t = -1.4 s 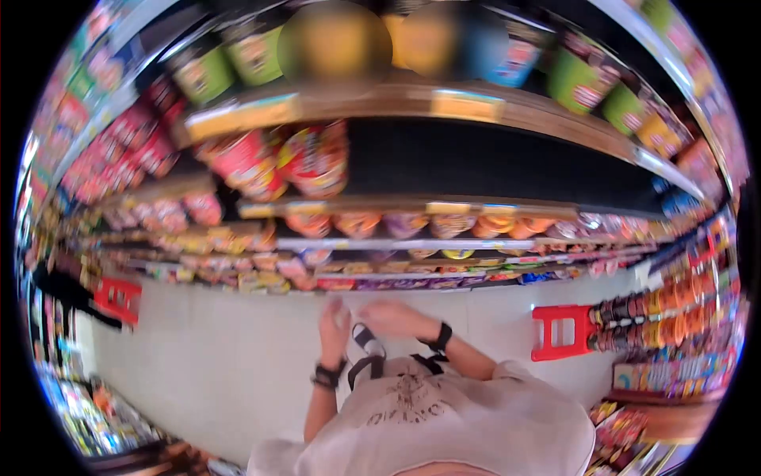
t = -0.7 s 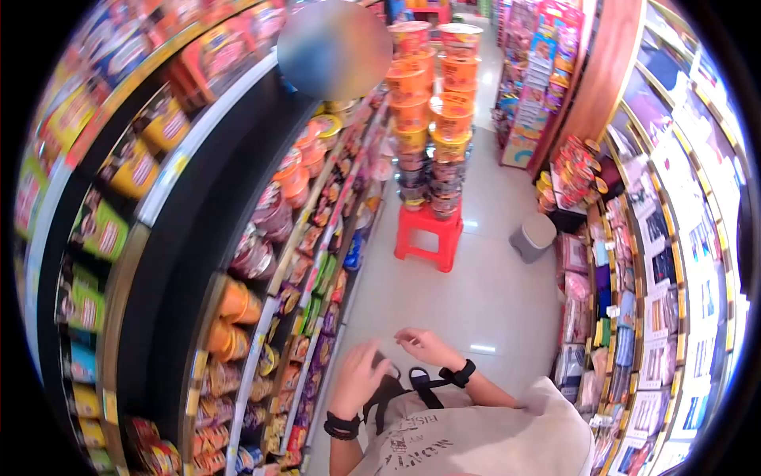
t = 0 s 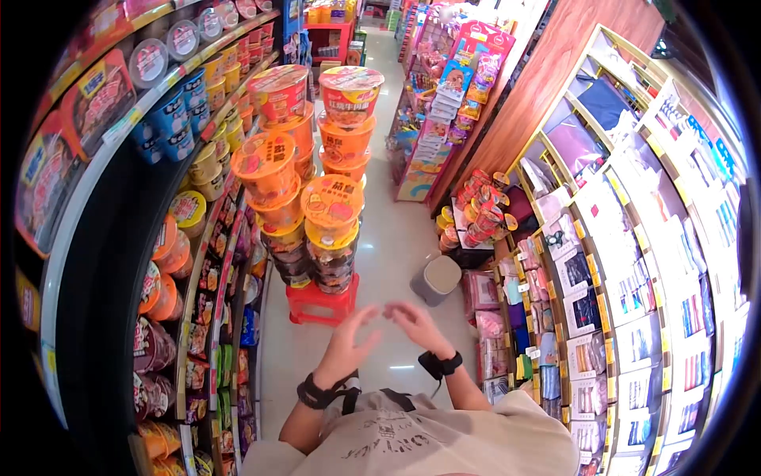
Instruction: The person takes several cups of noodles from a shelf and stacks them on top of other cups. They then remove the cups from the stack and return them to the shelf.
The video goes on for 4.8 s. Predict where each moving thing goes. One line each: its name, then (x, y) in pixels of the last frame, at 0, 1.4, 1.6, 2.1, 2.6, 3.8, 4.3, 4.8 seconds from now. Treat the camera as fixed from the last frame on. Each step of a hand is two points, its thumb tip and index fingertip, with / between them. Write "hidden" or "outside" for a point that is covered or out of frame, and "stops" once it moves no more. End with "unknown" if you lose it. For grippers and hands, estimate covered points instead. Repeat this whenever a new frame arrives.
red braised beef noodle cup: (351, 93) (356, 82) (375, 76) (383, 287) (352, 467) hidden hidden hidden
left hand: (378, 333)/(375, 308) (369, 111)/(334, 91) (384, 116)/(348, 87) (416, 314)/(363, 320) (392, 454)/outside unknown
right hand: (394, 315)/(387, 306) (381, 106)/(378, 84) (401, 105)/(402, 80) (426, 302)/(394, 255) (375, 435)/(330, 435) unknown

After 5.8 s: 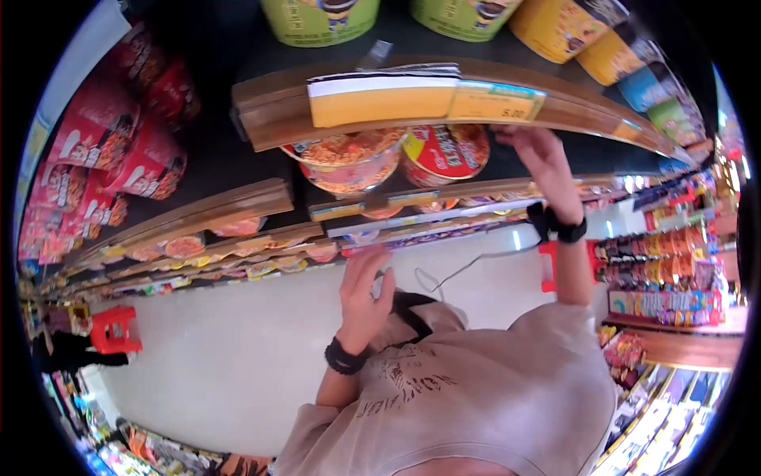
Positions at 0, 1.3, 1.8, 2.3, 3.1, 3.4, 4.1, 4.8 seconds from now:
left hand: (388, 273)/(388, 256) (574, 361)/(579, 354) (598, 347)/(601, 344) (620, 312)/(622, 307) (667, 267)/(668, 265) (686, 227)/(686, 227) (695, 224)/(702, 212) (703, 225)/(714, 212)
right hand: (514, 144)/(505, 130) (666, 430)/(671, 421) (690, 375)/(690, 372) (678, 327)/(677, 320) (684, 311)/(682, 311) (688, 312)/(689, 310) (704, 255)/(704, 252) (713, 264)/(716, 259)

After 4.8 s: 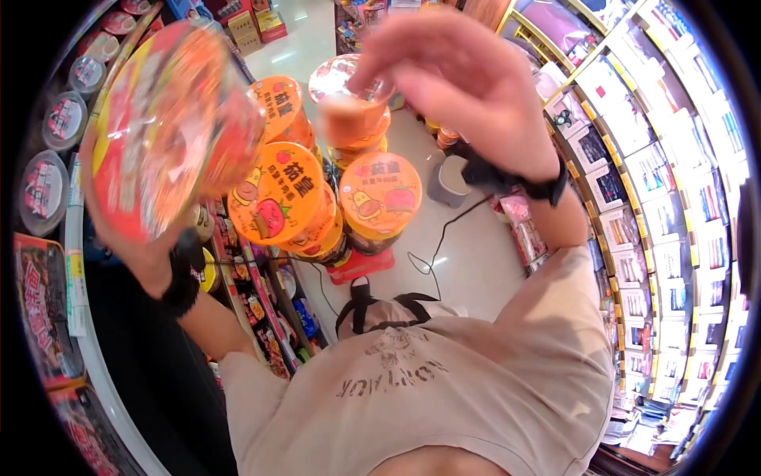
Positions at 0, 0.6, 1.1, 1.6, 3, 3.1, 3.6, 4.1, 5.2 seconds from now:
red braised beef noodle cup: (169, 131) (416, 376) (439, 464) outside outside outside outside outside hidden
left hand: (183, 178)/(93, 133) (418, 398)/(335, 400) (462, 475)/outside outside outside outside outside outside outside/(494, 466)
right hand: (403, 83)/(364, 32) (655, 375)/(646, 381) (598, 474)/(602, 473) (471, 472)/(474, 471) outside outside outside outside (503, 440)/(498, 441)

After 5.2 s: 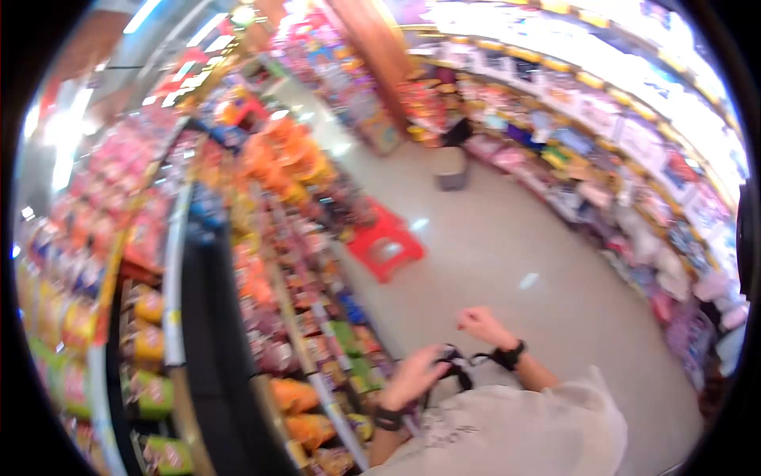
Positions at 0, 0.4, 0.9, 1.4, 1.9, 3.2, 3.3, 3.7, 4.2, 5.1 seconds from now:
orange tomato noodle cup: hidden (256, 168) (256, 168) (256, 168) (256, 168) (265, 189) (270, 196) (288, 228) (283, 331) outside
left hand: (445, 366)/(439, 349) (395, 340)/(391, 330) (351, 271)/(345, 266) (335, 188)/(332, 185) (278, 168)/(259, 170) (273, 190)/(252, 204) (279, 200)/(259, 213) (298, 239)/(267, 244) (298, 332)/(269, 359) outside
right hand: (457, 318)/(462, 327) (476, 312)/(478, 312) (380, 236)/(381, 241) (386, 179)/(389, 183) (353, 154)/(353, 158) (283, 190)/(279, 177) (286, 198)/(278, 180) (312, 244)/(307, 235) (312, 331)/(298, 321) outside

